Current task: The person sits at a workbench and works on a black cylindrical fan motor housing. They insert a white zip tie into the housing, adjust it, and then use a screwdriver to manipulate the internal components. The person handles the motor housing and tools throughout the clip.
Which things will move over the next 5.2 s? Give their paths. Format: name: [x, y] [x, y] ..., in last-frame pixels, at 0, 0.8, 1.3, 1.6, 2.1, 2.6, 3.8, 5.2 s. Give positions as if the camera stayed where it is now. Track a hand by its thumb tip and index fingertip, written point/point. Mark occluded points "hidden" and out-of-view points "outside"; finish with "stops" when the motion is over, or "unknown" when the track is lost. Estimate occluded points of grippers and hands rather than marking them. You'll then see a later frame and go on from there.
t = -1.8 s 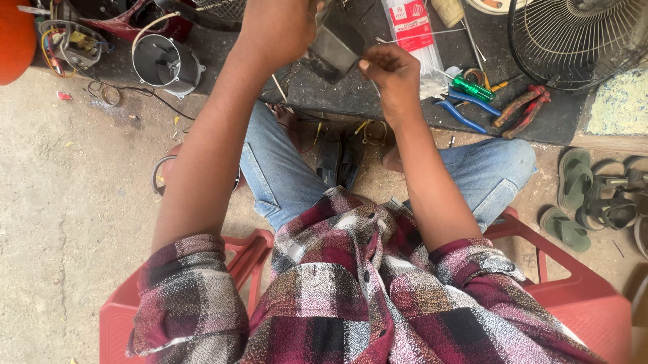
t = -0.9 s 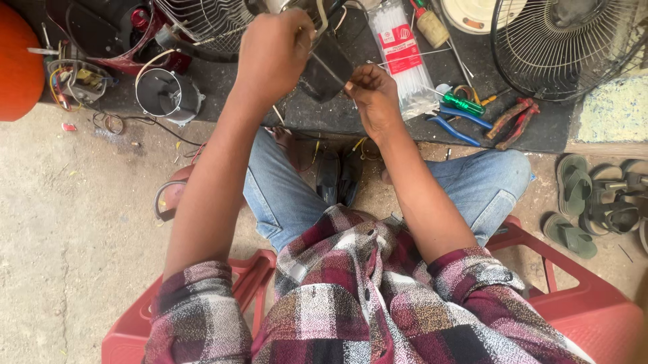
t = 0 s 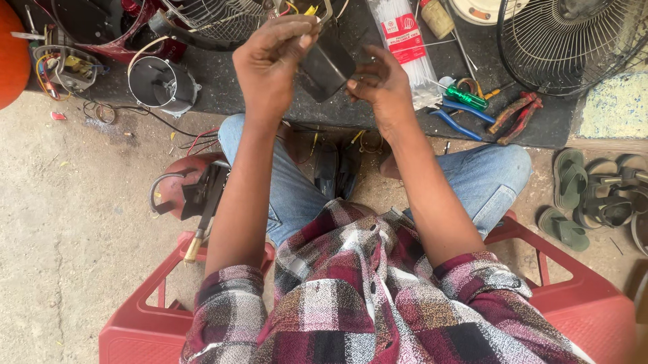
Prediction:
black fan motor housing: [326, 67] [327, 47] [338, 50] [342, 41] [334, 27] [345, 34] [344, 54] [341, 44]
white zip tie: [334, 67] [325, 50] hidden hidden hidden hidden hidden hidden
left hand: [308, 38]/[308, 26] [306, 7]/[305, 4] [315, 39]/[325, 31] [329, 39]/[335, 31] [332, 12]/[337, 3] [340, 31]/[339, 20] [332, 21]/[336, 15] outside/[321, 8]
right hand: [349, 85]/[363, 50] [348, 86]/[348, 53] [358, 86]/[358, 46] [372, 74]/[378, 25] [373, 57]/[377, 15] [383, 58]/[386, 22] [361, 94]/[376, 41] [356, 79]/[361, 61]

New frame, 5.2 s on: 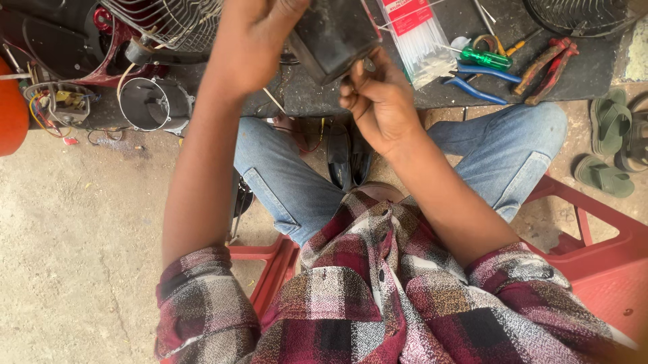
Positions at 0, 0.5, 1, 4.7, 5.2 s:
black fan motor housing: [332, 36] [323, 24] [324, 29] [315, 28] [318, 28]
right hand: [356, 72]/[359, 48] [360, 33]/[358, 23] [360, 35]/[357, 24] [362, 25]/[361, 19] [364, 23]/[363, 21]

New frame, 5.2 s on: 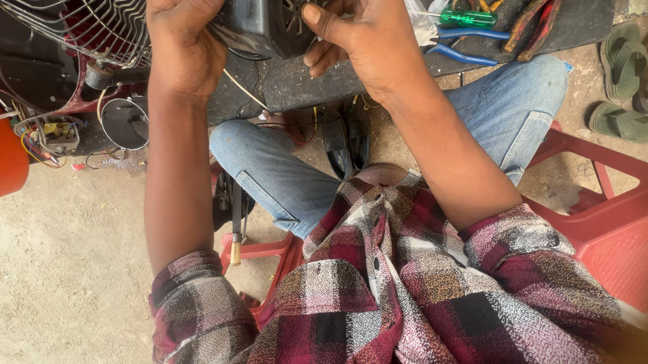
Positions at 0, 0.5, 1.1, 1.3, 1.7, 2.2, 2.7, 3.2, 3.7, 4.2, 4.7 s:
white zip tie: hidden hidden [304, 4] [304, 5] [306, 4] outside [330, 10] [335, 22] [319, 39] [317, 46] [324, 41]
right hand: [311, 10]/[312, 7] [319, 1]/[317, 3] [309, 19]/[324, 2] [308, 20]/[324, 3] [309, 19]/outside [296, 41]/outside [313, 12]/outside [315, 37]/outside [289, 78]/[309, 2] [282, 66]/[306, 8] [284, 66]/[313, 3]

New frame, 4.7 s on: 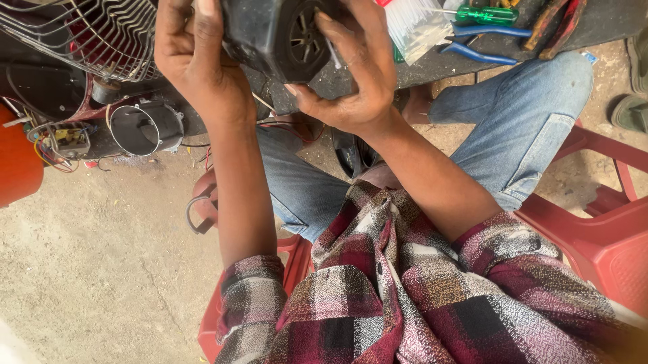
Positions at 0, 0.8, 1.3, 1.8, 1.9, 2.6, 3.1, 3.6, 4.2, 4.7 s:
black fan motor housing: [278, 34] [284, 28] [300, 29] [327, 22] [321, 26] [318, 26] [310, 26] [278, 24] [271, 13] [273, 12]
white zip tie: [334, 55] [349, 34] [358, 22] hidden hidden hidden hidden hidden hidden hidden
left hand: [204, 5]/outside [224, 27]/outside [238, 22]/[237, 9] unknown
right hand: [293, 79]/[324, 17] [311, 78]/[347, 4] [330, 69]/[354, 7] [367, 36]/[351, 11] [369, 34]/[349, 14] [359, 37]/[352, 5] [343, 53]/[354, 3] [296, 71]/[336, 6] [292, 67]/[328, 7] [296, 65]/[329, 5]

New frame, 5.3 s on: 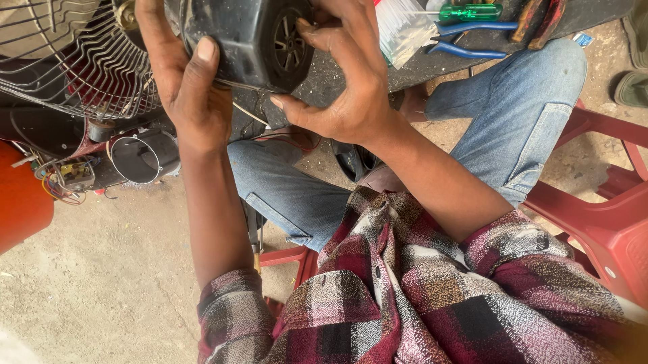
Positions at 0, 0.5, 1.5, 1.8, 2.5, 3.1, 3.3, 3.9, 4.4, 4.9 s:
black fan motor housing: [251, 42] [248, 42] [247, 44] [245, 45] [247, 49] [270, 63] [273, 69] [283, 50] [294, 41] [303, 27]
white capacitor with yellow wires: hidden hidden hidden hidden hidden hidden hidden hidden [230, 73] [256, 52]
left hand: [213, 51]/outside [207, 42]/outside [202, 46]/outside [203, 48]/outside [205, 43]/outside [219, 40]/[183, 33] [208, 51]/[185, 54] [240, 76]/[220, 48] [234, 86]/[213, 76] [267, 68]/[251, 48]
right hand: [277, 92]/[301, 39] [277, 94]/[302, 38] [277, 94]/[298, 38] [298, 47]/[298, 21] [291, 38]/[292, 22] [320, 44]/[319, 49] [316, 54]/[319, 53] [322, 27]/[323, 31] [321, 12]/[326, 18] outside/[333, 1]

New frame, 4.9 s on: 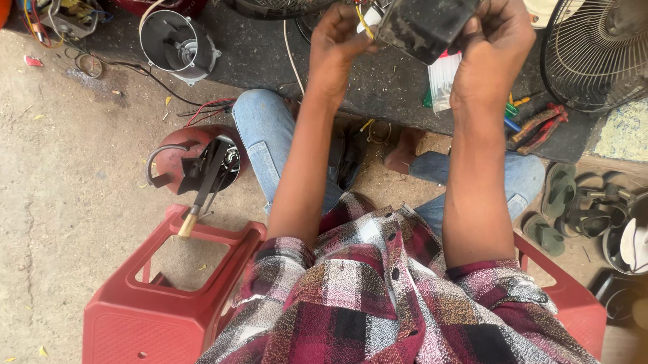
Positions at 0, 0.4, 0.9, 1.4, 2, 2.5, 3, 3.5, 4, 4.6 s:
white capacitor with yellow wires: [370, 20] [375, 11] [379, 8] [379, 9] hidden hidden hidden hidden hidden hidden
left hand: [369, 39]/[367, 15] [381, 29]/[383, 1] [394, 29]/[393, 10] [392, 23]/[388, 1] [369, 22]/[372, 9] [383, 27]/[386, 16] [389, 28]/[390, 11] [386, 25]/[395, 21] [397, 25]/[393, 8] [387, 24]/[384, 7]
right hand: [468, 20]/[473, 18] [476, 11]/[482, 8] [481, 6]/outside [483, 0]/outside [472, 22]/[479, 21] [474, 19]/[480, 19] [475, 20]/[477, 19] [476, 19]/[480, 19] [479, 16]/[483, 11] [470, 30]/[474, 22]

